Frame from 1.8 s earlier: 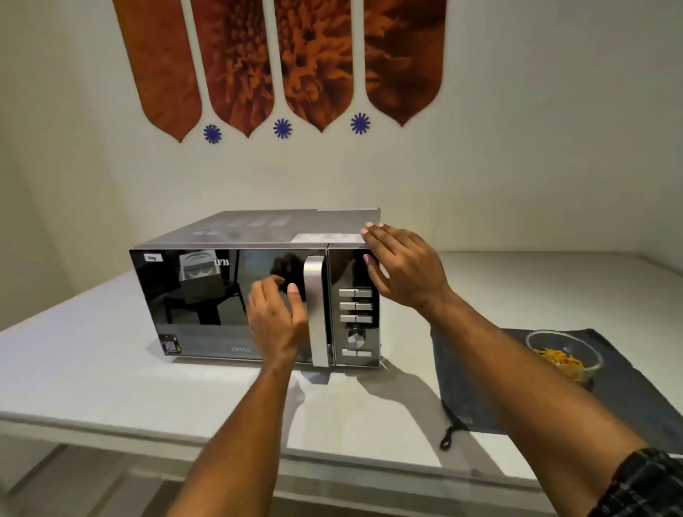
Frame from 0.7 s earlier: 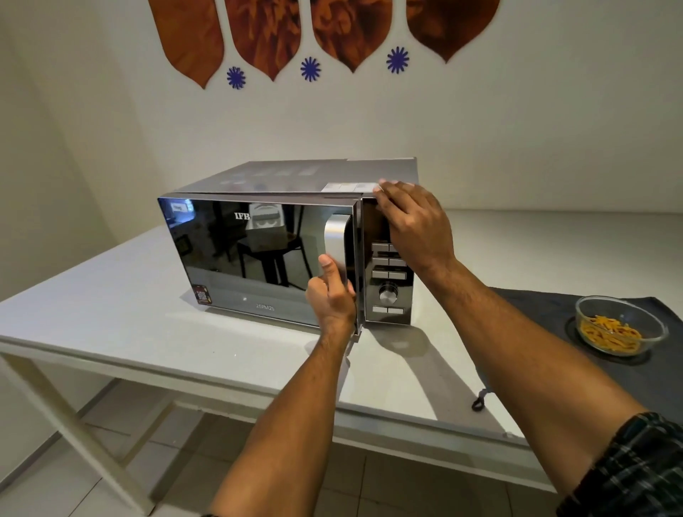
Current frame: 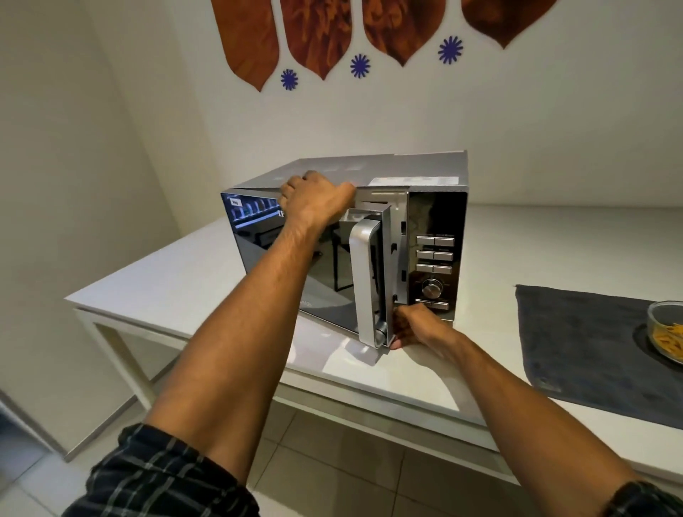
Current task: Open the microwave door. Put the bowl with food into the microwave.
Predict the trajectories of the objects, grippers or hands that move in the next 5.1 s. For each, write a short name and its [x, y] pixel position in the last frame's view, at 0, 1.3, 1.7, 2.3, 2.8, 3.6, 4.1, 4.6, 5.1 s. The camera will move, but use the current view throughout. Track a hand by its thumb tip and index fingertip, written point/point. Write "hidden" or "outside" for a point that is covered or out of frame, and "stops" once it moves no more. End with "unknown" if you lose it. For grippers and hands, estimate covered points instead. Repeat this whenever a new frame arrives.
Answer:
black glass microwave door: [312, 271] [224, 313] [203, 301] [179, 295] [156, 295] [167, 301] stops
glass bowl with yellow food: [670, 333] [670, 333] [670, 333] [670, 333] [670, 333] [670, 333] [670, 333] outside [666, 327]
left hand: [344, 186]/[313, 188] [225, 227]/[211, 227] [208, 227]/[201, 225] [193, 236]/[186, 210] [218, 222]/[211, 207] [438, 254]/[453, 267] [600, 282]/[607, 306] [654, 290]/[661, 310] [629, 291]/[629, 309]
right hand: [394, 311]/[381, 329] [255, 339]/[250, 360] [229, 340]/[220, 360] [202, 355]/[191, 356] [218, 332]/[221, 335] [497, 289]/[498, 294] outside outside outside/[677, 311]

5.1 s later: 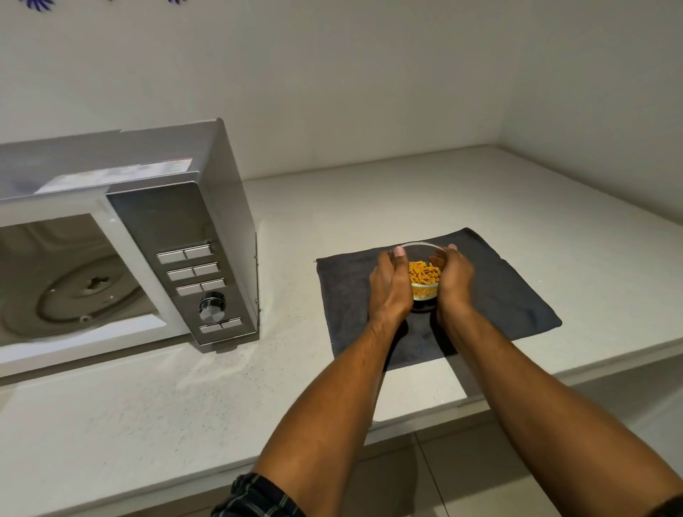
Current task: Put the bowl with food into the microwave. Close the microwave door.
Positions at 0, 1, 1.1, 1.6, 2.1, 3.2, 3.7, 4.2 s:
glass bowl with yellow food: [423, 273] [223, 362] [199, 372] [74, 389] [45, 302] [78, 275] [46, 283] [46, 283]
left hand: [394, 247]/[399, 261] [163, 343]/[198, 343] [135, 357]/[175, 354] outside/[43, 358] outside/[10, 295] [14, 246]/[60, 265] outside outside
right hand: [445, 249]/[427, 253] [263, 326]/[244, 331] [243, 332]/[224, 338] [118, 343]/[103, 352] [73, 271]/[57, 277] [102, 244]/[84, 262] [66, 288]/[70, 300] outside

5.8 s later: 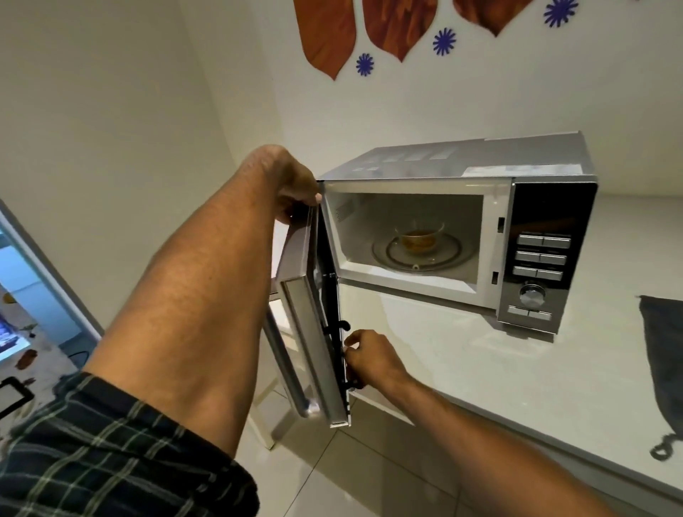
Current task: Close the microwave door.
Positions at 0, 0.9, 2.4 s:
black glass microwave door: [315, 298] [388, 268] [397, 242]
left hand: [313, 205]/[307, 215] [368, 190]/[373, 195] [488, 214]/[495, 224]
right hand: [350, 348]/[347, 351] [435, 195]/[434, 205] [517, 192]/[537, 180]

